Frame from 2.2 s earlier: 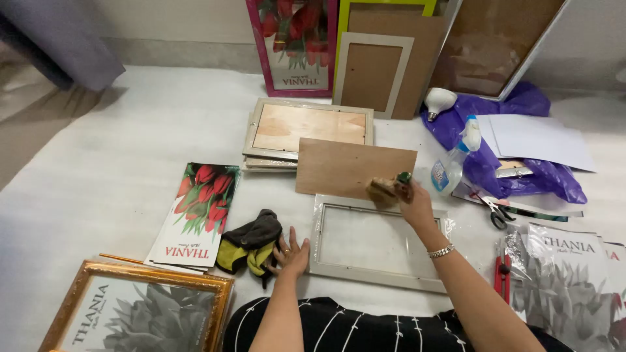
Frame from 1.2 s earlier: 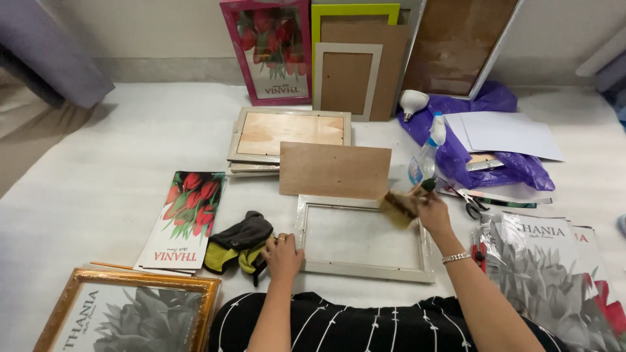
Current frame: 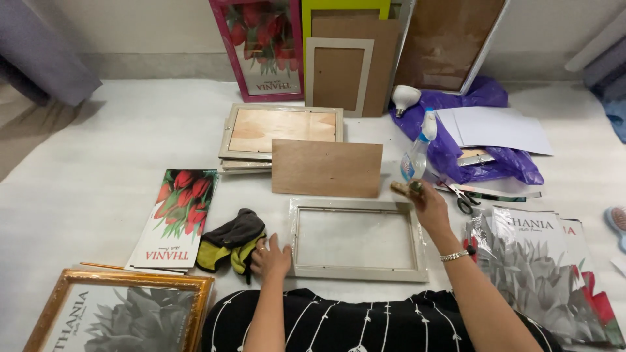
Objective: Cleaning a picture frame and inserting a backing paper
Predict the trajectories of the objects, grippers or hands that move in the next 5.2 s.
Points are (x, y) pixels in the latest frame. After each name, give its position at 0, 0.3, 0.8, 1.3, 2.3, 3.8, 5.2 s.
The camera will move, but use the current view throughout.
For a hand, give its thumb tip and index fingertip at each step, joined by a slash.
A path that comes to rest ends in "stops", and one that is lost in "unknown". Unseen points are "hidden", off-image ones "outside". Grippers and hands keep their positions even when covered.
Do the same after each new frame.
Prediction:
wide wooden paintbrush: (407, 190) (371, 251) (343, 232) (322, 233) (317, 219) (382, 248) (403, 213)
left hand: (287, 246)/(274, 236) (289, 240)/(264, 234) (288, 236)/(265, 234) (284, 234)/(267, 234) (309, 241)/(293, 223) (386, 245)/(379, 242) (402, 202)/(397, 214)
right hand: (407, 197)/(412, 182) (374, 239)/(371, 234) (343, 223)/(343, 214) (317, 222)/(320, 214) (322, 219)/(314, 212) (432, 229)/(426, 226) (437, 225)/(431, 222)

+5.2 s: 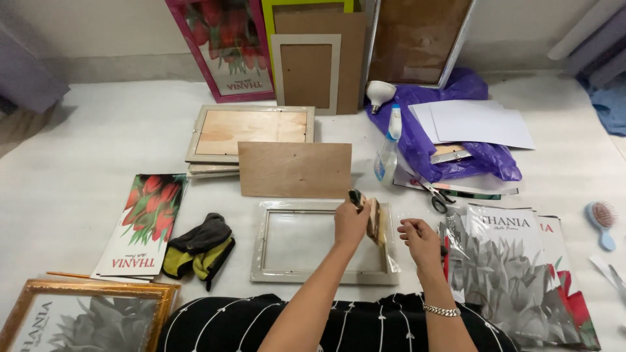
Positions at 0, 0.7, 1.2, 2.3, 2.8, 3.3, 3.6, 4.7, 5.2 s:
wide wooden paintbrush: (370, 215) (319, 206) (256, 224) (365, 249) (254, 240) (265, 205) (284, 234) (326, 197) (350, 208)
left hand: (368, 204)/(364, 217) (321, 201)/(315, 202) (263, 223)/(258, 218) (365, 238)/(361, 243) (260, 239)/(257, 235) (264, 199)/(260, 200) (285, 216)/(283, 212) (327, 186)/(323, 199) (348, 197)/(343, 205)
right hand: (407, 225)/(402, 223) (402, 226)/(398, 224) (400, 229)/(396, 227) (398, 232)/(394, 230) (397, 232)/(392, 230) (394, 235)/(390, 233) (392, 235)/(388, 233) (394, 230)/(389, 228) (396, 228)/(391, 227)

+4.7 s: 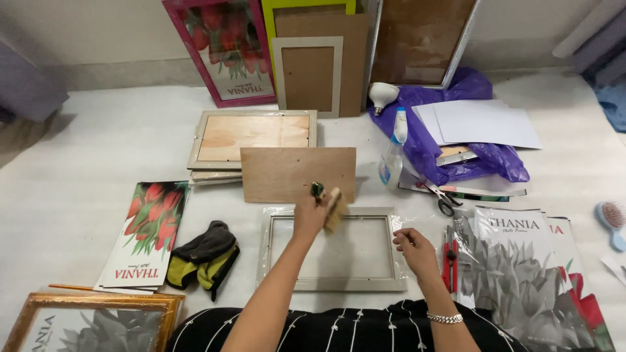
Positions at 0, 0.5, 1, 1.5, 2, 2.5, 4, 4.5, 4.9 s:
wide wooden paintbrush: (330, 204) (355, 215) (372, 220) (374, 218) (245, 207) (233, 227) (238, 229) stops
left hand: (331, 193)/(327, 206) (352, 204)/(347, 212) (372, 203)/(362, 210) (370, 202)/(366, 210) (231, 207)/(224, 209) (220, 247)/(228, 247) (241, 251)/(249, 252) (263, 241)/(266, 248) (269, 240)/(272, 247)
right hand: (400, 237)/(395, 235) (402, 235)/(397, 233) (405, 234)/(400, 232) (405, 235)/(400, 234) (411, 237)/(417, 236) (422, 258)/(434, 272) (408, 245)/(408, 243) (536, 281)/(550, 274) (535, 296)/(564, 308)

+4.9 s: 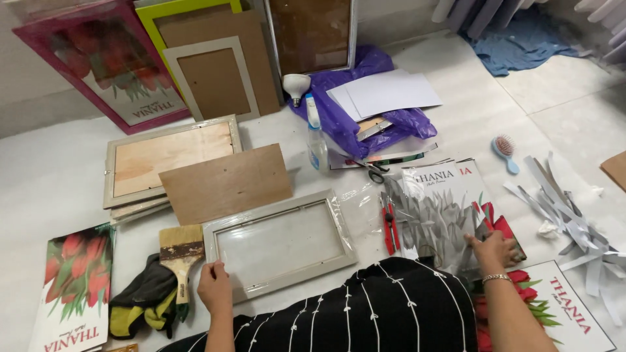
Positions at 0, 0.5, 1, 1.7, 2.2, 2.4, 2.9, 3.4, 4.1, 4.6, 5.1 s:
gray tulip THANIA paper sheet: (443, 215) (443, 211) (401, 207) (256, 251) (274, 252) (272, 253) (274, 253) (274, 251) (285, 241) (425, 213) (429, 220)
left hand: (216, 263)/(223, 269) (214, 264)/(222, 269) (209, 268)/(216, 268) (183, 270)/(216, 273) (237, 287)/(233, 284) (230, 287)/(216, 287) (233, 289)/(222, 267) (239, 287)/(228, 265) (214, 266)/(211, 256) (172, 294)/(136, 296) (155, 288)/(130, 287)
right hand: (466, 234)/(489, 237) (483, 226)/(491, 230) (434, 200)/(433, 193) (302, 271)/(289, 272) (319, 263)/(317, 241) (318, 263)/(317, 243) (320, 261)/(320, 241) (313, 259)/(320, 238) (340, 231)/(328, 216) (445, 226)/(460, 232) (331, 164)/(338, 151)

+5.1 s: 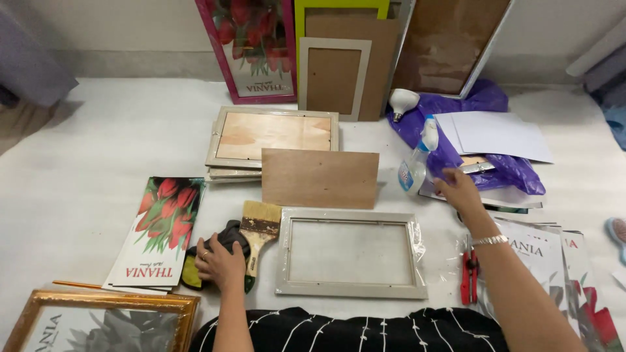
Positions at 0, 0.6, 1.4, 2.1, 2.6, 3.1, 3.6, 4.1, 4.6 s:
clear spray bottle: (416, 163) (434, 180) (401, 284) (431, 168) (416, 155) stops
gray and yellow cloth: (217, 254) (215, 257) (214, 253) (221, 252) (219, 254) (206, 235) (351, 273) (345, 254) (328, 244)
left hand: (236, 244)/(217, 235) (234, 242)/(218, 234) (233, 243)/(223, 236) (226, 243)/(212, 239) (232, 246)/(214, 250) (210, 243)/(201, 256) (336, 277)/(338, 283) (282, 270)/(278, 265) (281, 269)/(277, 260)
right hand: (436, 184)/(445, 174) (444, 162)/(458, 157) (364, 269)/(376, 274) (424, 146)/(451, 140) (417, 148)/(435, 132) (408, 219)/(409, 207) (350, 273)/(355, 257) (331, 270)/(334, 248) (326, 257)/(318, 241)

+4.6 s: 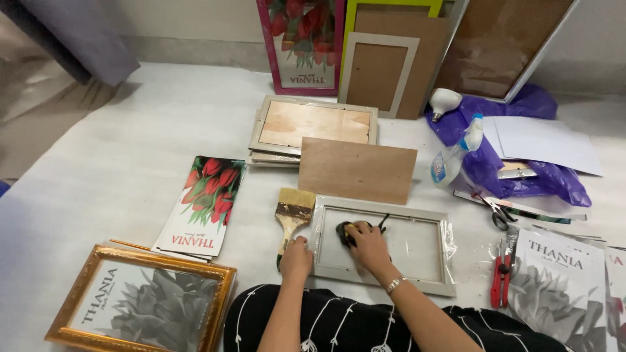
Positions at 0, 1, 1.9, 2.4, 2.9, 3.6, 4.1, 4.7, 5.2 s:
gray and yellow cloth: (356, 234) (410, 269) (455, 248) (437, 247) (363, 247) (344, 249) (342, 233) (343, 222) (359, 214)
left hand: (309, 253)/(305, 244) (380, 245)/(375, 236) (273, 236)/(271, 238) (196, 349)/(191, 342) (281, 239)/(275, 228) (306, 239)/(297, 223) (305, 237)/(302, 229) (305, 239)/(303, 233) (314, 246)/(309, 230)
right hand: (353, 245)/(346, 230) (413, 263)/(405, 247) (471, 232)/(462, 246) (449, 236)/(441, 236) (360, 259)/(352, 238) (338, 259)/(331, 249) (337, 236)/(328, 234) (339, 230)/(336, 222) (352, 218)/(351, 208)

